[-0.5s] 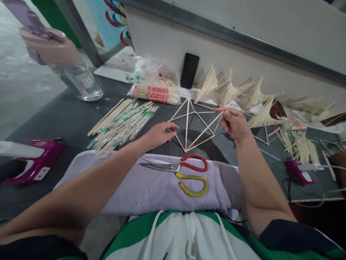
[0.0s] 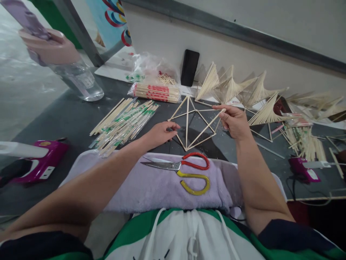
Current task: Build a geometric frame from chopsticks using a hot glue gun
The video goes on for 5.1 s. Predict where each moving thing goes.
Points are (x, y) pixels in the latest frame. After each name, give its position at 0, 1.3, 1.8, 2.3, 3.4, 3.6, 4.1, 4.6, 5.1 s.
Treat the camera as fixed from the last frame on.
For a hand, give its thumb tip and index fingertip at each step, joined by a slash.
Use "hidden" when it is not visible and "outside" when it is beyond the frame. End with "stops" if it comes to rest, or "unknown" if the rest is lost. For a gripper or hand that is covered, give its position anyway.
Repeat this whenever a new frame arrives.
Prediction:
geometric chopstick frame: (195, 121) (195, 127) (198, 123) (203, 125) (200, 123) (200, 122) (199, 125) (197, 121) (188, 120)
left hand: (178, 134)/(180, 131) (186, 137)/(185, 136) (195, 143)/(196, 141) (197, 143)/(197, 140) (196, 140)/(197, 137) (194, 139)/(196, 134) (177, 126)/(178, 127) (174, 126)/(175, 118) (167, 120)/(169, 114)
right hand: (219, 114)/(216, 108) (204, 138)/(201, 137) (198, 139)/(196, 138) (200, 141)/(197, 139) (200, 138)/(196, 137) (199, 136)/(197, 139) (223, 133)/(221, 128) (216, 130)/(214, 128) (210, 126)/(207, 124)

